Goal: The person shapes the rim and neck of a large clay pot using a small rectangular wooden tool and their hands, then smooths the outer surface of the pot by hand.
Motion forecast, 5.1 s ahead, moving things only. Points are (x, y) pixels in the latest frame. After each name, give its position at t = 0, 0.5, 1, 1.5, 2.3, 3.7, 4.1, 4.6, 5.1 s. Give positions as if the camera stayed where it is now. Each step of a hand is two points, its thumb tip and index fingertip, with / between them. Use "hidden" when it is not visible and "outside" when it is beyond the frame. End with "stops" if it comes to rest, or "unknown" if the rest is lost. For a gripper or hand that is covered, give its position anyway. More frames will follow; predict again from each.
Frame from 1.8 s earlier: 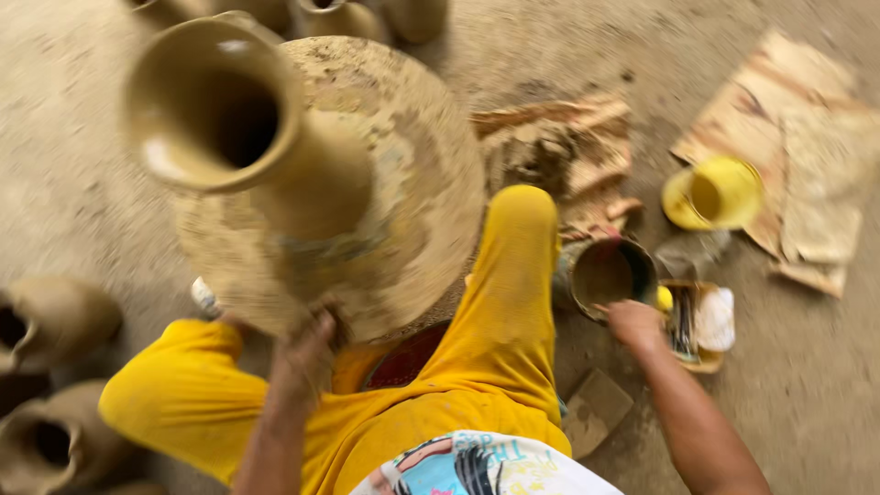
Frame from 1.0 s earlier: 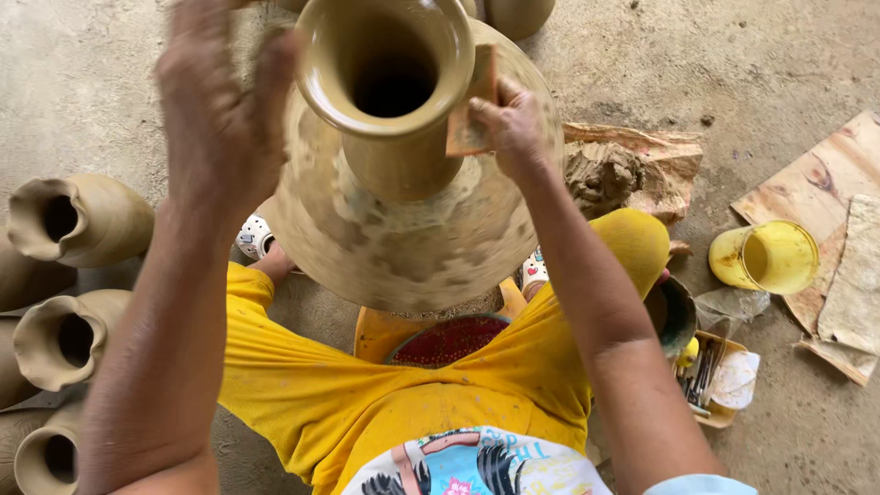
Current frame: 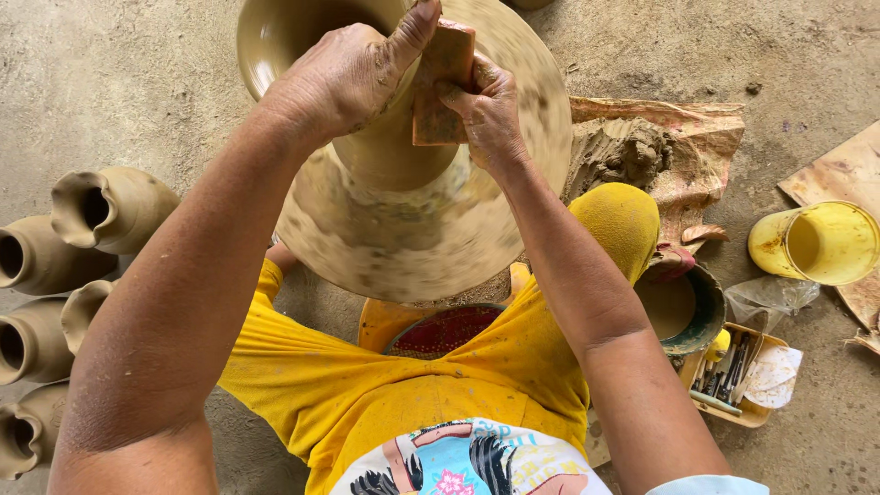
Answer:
large clay pot with flared rim: (369, 87) (346, 89) (342, 93) (356, 90) stops
left hand: (429, 8)/(367, 105) (437, 10)/(376, 106) (432, 12)/(376, 105) (437, 24)/(373, 106) (440, 24)/(381, 107) (443, 22)/(396, 74) (441, 23)/(396, 75) (444, 21)/(403, 62) (436, 15)/(409, 31)

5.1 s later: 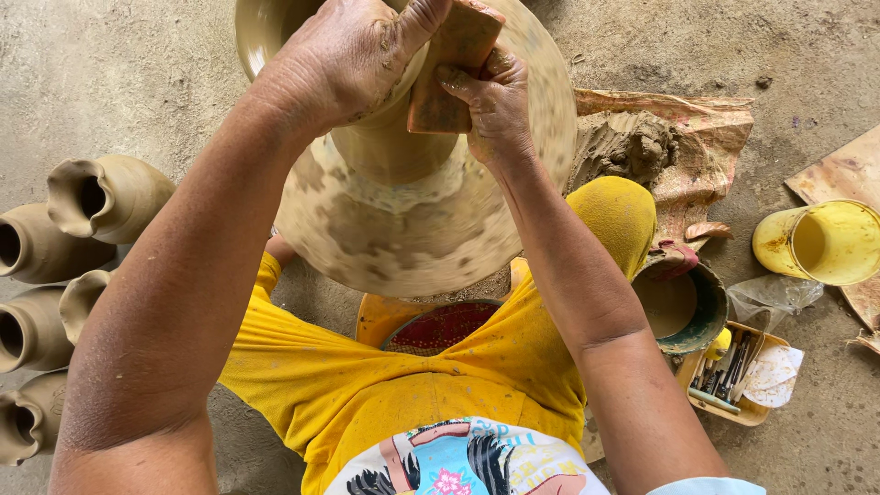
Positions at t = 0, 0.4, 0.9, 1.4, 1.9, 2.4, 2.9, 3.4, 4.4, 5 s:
left hand: outside/(416, 15) outside/(420, 19) (448, 0)/(424, 17) (444, 4)/(421, 21) (444, 2)/(423, 19) (439, 1)/(426, 16) (439, 10)/(426, 26) (442, 10)/(432, 27) (429, 56)/(439, 22) (262, 159)/(219, 179)
right hand: (439, 73)/(447, 48) (441, 71)/(451, 39) (439, 71)/(448, 43) (440, 72)/(450, 43) (441, 71)/(452, 38) (445, 72)/(457, 40) (445, 77)/(459, 45) (446, 78)/(460, 47) (450, 78)/(464, 44) (451, 78)/(468, 40)

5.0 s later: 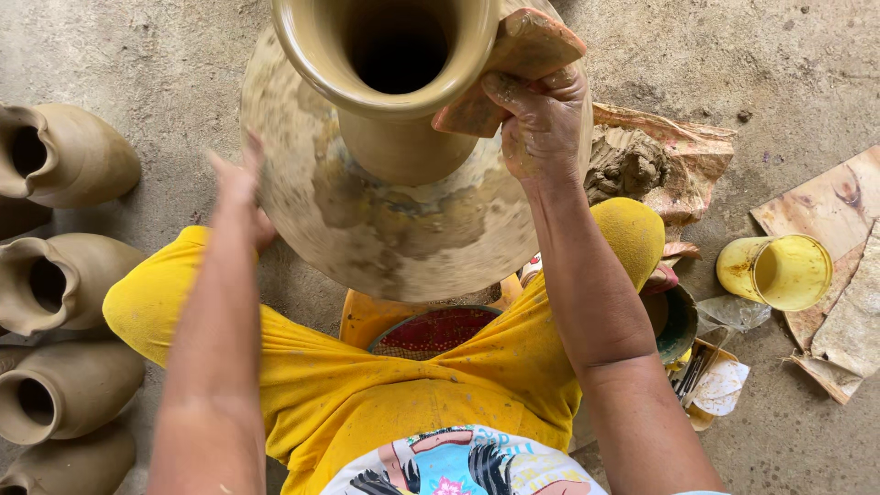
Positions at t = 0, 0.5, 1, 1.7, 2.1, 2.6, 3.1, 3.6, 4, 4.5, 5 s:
rectangular wooden shaping tool: (509, 69) (510, 73) (518, 68) (513, 71) (516, 75) (535, 68) (518, 33) (520, 35) (522, 32) (524, 64) (497, 90)
large clay pot with flared rim: (396, 73) (398, 72) (402, 68) (424, 80) (418, 81) (406, 81) (395, 90) (397, 87) (400, 82) (396, 87) (396, 89)
left hand: (252, 134)/(197, 149) (286, 178)/(222, 190) (333, 247)/(311, 240) (531, 17)/(451, 115) (554, 32)/(472, 112) (601, 49)/(520, 81) (595, 57)/(552, 41) (576, 55)/(486, 95) (561, 67)/(464, 60) (527, 52)/(550, 28) (536, 34)/(487, 72)
right hand: (491, 84)/(516, 46) (492, 89)/(512, 53) (497, 87)/(518, 49) (490, 83)/(512, 49) (494, 81)/(514, 53) (496, 89)/(514, 66) (494, 80)/(511, 63) (498, 73)/(515, 64) (497, 81)/(516, 71) (506, 79)/(530, 48) (482, 78)/(486, 54)

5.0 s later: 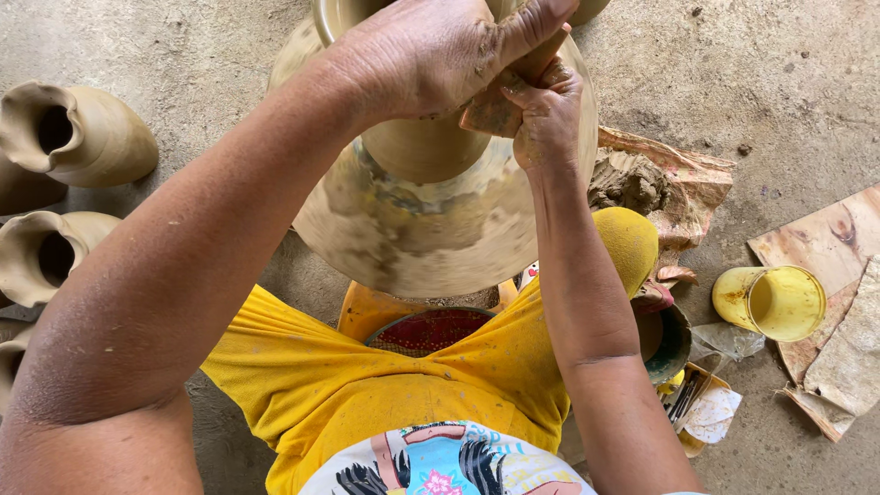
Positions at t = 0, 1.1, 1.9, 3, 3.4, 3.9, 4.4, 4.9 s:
left hand: (563, 18)/(507, 62) (557, 38)/(469, 109) (560, 36)/(472, 104) (569, 34)/(505, 80) (573, 32)/(516, 67) (569, 33)/(516, 79) (566, 37)/(498, 81) (574, 43)/(495, 95)

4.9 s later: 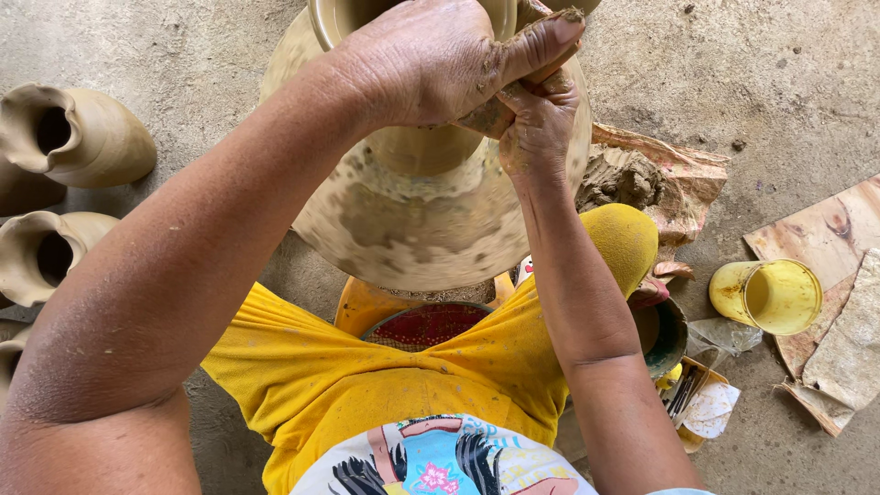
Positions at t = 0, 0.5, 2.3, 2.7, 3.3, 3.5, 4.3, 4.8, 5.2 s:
rectangular wooden shaping tool: (509, 94) (511, 93) (523, 81) (521, 82) (527, 73) (520, 84) (506, 115) (511, 98) (493, 102)
round pottery wheel: (425, 133) (425, 133) (425, 133) (425, 133) (431, 119) (429, 131) (424, 176) (443, 154) (443, 154)
large clay pot with flared rim: (417, 69) (417, 67) (412, 67) (421, 60) (425, 49) (421, 54) (422, 103) (422, 76) (410, 75)
left hand: (570, 39)/(491, 92) (572, 38)/(484, 94) (560, 31)/(484, 103) (205, 35)/(127, 22) (329, 211)/(285, 224) (282, 141)/(256, 158) (309, 224)/(283, 236) (367, 248)/(364, 252) (414, 250)/(424, 204)
right hand: (498, 71)/(514, 55) (501, 74)/(520, 52) (497, 78)/(520, 63) (504, 90)/(523, 58) (506, 79)/(527, 47) (504, 87)/(520, 50) (493, 120)/(506, 87) (494, 100)/(506, 68) (483, 110)/(492, 75)

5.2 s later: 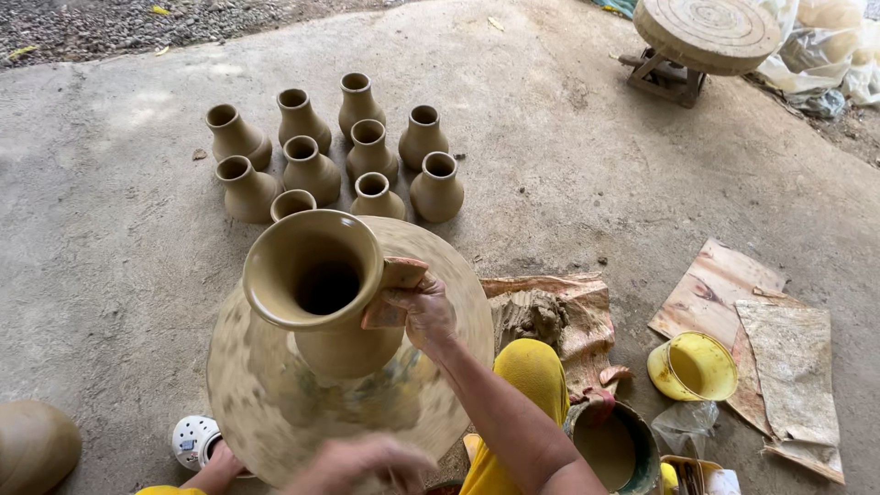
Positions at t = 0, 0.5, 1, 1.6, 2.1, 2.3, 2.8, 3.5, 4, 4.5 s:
rectangular wooden shaping tool: (393, 290) (388, 297) (385, 299) (380, 301) (377, 301) (378, 302) (404, 283) stops
large clay pot with flared rim: (326, 293) (323, 301) (317, 299) (310, 297) (309, 298) (308, 295) (331, 277) stops
left hand: (354, 429)/(357, 387) (367, 261)/(327, 318) (370, 262)/(349, 318) (371, 266)/(358, 300) (373, 268)/(355, 289) (378, 268)/(350, 291) (407, 252)/(366, 280) (419, 258)/(370, 288) stops
right hand: (387, 298)/(387, 274) (382, 298)/(383, 274) (377, 300)/(380, 279) (371, 299)/(375, 277) (370, 300)/(372, 281) (369, 298)/(372, 279) (388, 282)/(389, 263) (395, 285)/(400, 269) stops

